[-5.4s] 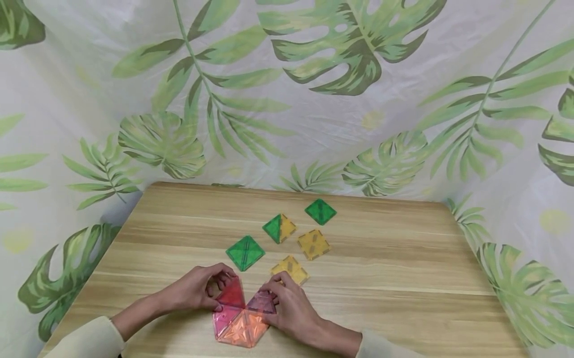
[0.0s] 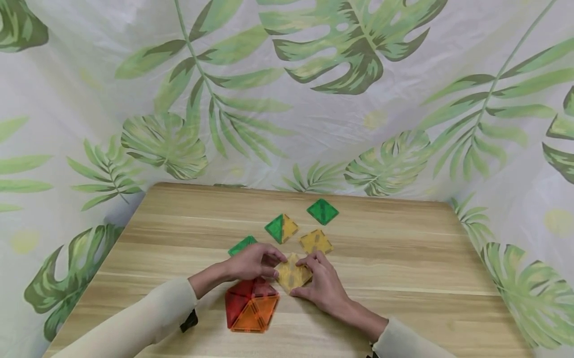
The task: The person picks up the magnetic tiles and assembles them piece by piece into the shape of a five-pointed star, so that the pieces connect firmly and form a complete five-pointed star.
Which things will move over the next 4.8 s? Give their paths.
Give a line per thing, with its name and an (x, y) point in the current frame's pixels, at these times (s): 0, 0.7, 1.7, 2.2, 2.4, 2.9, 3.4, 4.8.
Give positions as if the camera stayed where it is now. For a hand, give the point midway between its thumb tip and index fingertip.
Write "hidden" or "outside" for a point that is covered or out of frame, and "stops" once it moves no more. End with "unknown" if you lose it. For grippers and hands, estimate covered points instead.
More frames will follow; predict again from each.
yellow magnetic tile pair: (292, 273) (287, 275) (272, 276) (268, 278) stops
green magnetic tile pair: (244, 246) (244, 246) (244, 246) (244, 246) (244, 246) (244, 246) (244, 246) (253, 253)
left hand: (272, 266) (268, 265) (258, 265) (257, 267) (258, 268) (253, 251) (231, 234) (228, 243)
right hand: (283, 278) (285, 273) (272, 279) (268, 279) (270, 279) (274, 265) (261, 247) (248, 248)

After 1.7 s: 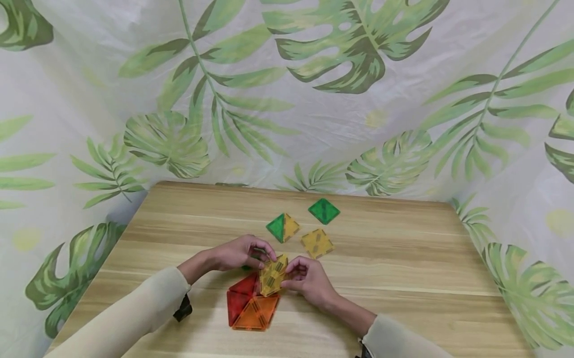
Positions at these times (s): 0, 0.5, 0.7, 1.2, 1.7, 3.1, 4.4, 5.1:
green magnetic tile pair: (249, 244) (249, 244) (249, 244) (249, 244) (249, 244) (256, 250) (251, 250) (250, 261)
left hand: (259, 264) (258, 265) (259, 267) (254, 249) (232, 232) (230, 241) (227, 246) (224, 259)
right hand: (273, 277) (270, 278) (271, 278) (275, 264) (263, 245) (249, 247) (246, 247) (244, 255)

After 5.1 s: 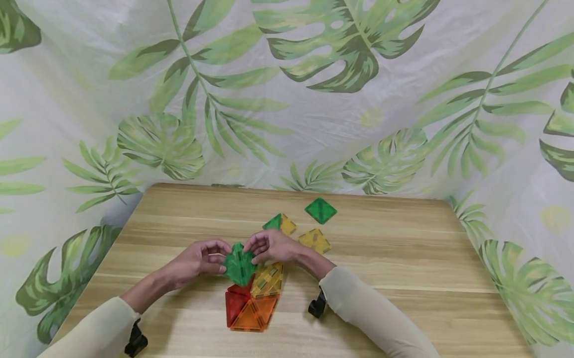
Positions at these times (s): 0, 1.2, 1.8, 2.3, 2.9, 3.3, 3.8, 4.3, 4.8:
red, orange and purple magnetic tile pentagon: (251, 304) (251, 304) (251, 304) (252, 306) (262, 301) (269, 291) (274, 283) (277, 280) (279, 277)
yellow magnetic tile pair: (267, 280) (267, 280) (267, 280) (270, 280) (272, 270) (267, 258) (260, 258) (254, 263) (252, 266)
green magnetic tile pair: (239, 266) (240, 276) (241, 277) (242, 278) (245, 277) (248, 280) (253, 288) (259, 294) (258, 294)
left hand: (220, 261) (219, 273) (230, 270) (235, 276) (237, 276) (243, 277) (245, 282) (247, 291) (250, 260)
right hand: (240, 257) (241, 264) (264, 263) (272, 284) (267, 278) (260, 269) (260, 269) (259, 268) (269, 244)

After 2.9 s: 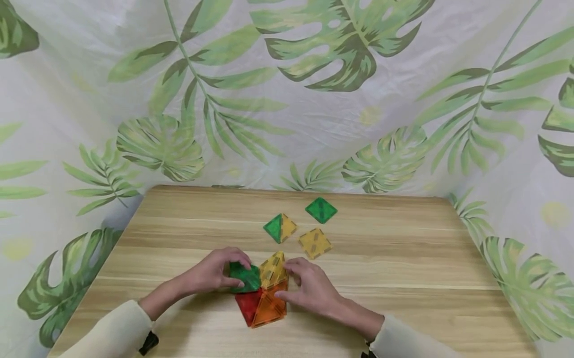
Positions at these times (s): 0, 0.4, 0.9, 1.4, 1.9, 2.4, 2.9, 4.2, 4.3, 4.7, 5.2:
red, orange and purple magnetic tile pentagon: (264, 301) (271, 291) (275, 283) (279, 280) stops
yellow magnetic tile pair: (273, 271) (268, 259) (261, 258) (255, 264) stops
green magnetic tile pair: (246, 277) (249, 280) (254, 288) (260, 294) stops
left hand: (238, 277) (244, 277) (246, 283) (248, 291) (251, 260) (253, 226) (258, 223) (257, 226) (256, 226) (255, 226) (256, 232)
right hand: (268, 278) (261, 270) (260, 269) (260, 269) (270, 244) (279, 225) (277, 226) (272, 228) (273, 227) (274, 227) (274, 234)

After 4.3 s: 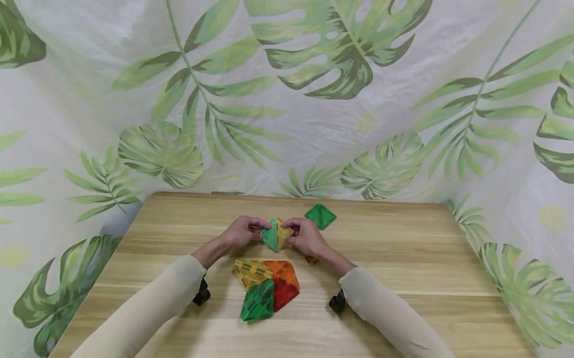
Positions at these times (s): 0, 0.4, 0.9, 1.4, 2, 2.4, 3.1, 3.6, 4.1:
yellow magnetic tile pair: (252, 272) (252, 272) (252, 272) (252, 272) (252, 272) (252, 272) (250, 273) (247, 274) (246, 284)
green and yellow magnetic tile pair: (275, 235) (274, 235) (274, 242) (275, 251) (273, 255) (272, 255) (273, 258) (269, 257) (261, 258)
left hand: (256, 232) (255, 232) (255, 238) (255, 248) (255, 251) (258, 241) (269, 240) (264, 241) (252, 243)
right hand: (273, 232) (273, 233) (274, 240) (273, 248) (271, 253) (269, 256) (262, 274) stops

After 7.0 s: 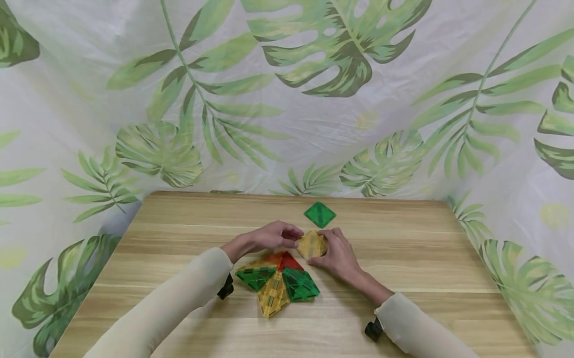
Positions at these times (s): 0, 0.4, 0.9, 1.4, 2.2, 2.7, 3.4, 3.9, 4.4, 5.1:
red, orange and purple magnetic tile pentagon: (283, 263) (283, 263) (283, 263) (283, 263) (283, 263) (283, 263) (283, 263) (283, 263) (287, 263) (295, 260)
yellow magnetic tile pair: (274, 295) (274, 295) (274, 295) (274, 295) (274, 295) (274, 295) (274, 295) (274, 295) (273, 296) (307, 291)
green magnetic tile pair: (300, 284) (300, 284) (300, 284) (300, 284) (300, 284) (300, 284) (300, 284) (300, 284) (300, 285) (316, 267)
green and yellow magnetic tile pair: (256, 276) (256, 276) (256, 276) (256, 276) (256, 276) (256, 276) (256, 276) (256, 276) (255, 277) (279, 287)
yellow magnetic tile pair: (312, 246) (310, 246) (304, 242) (290, 240) (274, 245) (271, 247) (270, 250) (270, 251) (270, 253) (274, 262)
left hand: (291, 239) (289, 239) (285, 235) (270, 236) (254, 241) (252, 246) (251, 244) (262, 236) (267, 241) (264, 255)
right hand: (302, 246) (299, 247) (297, 239) (285, 236) (269, 242) (266, 242) (270, 244) (285, 271) (290, 282) (308, 263)

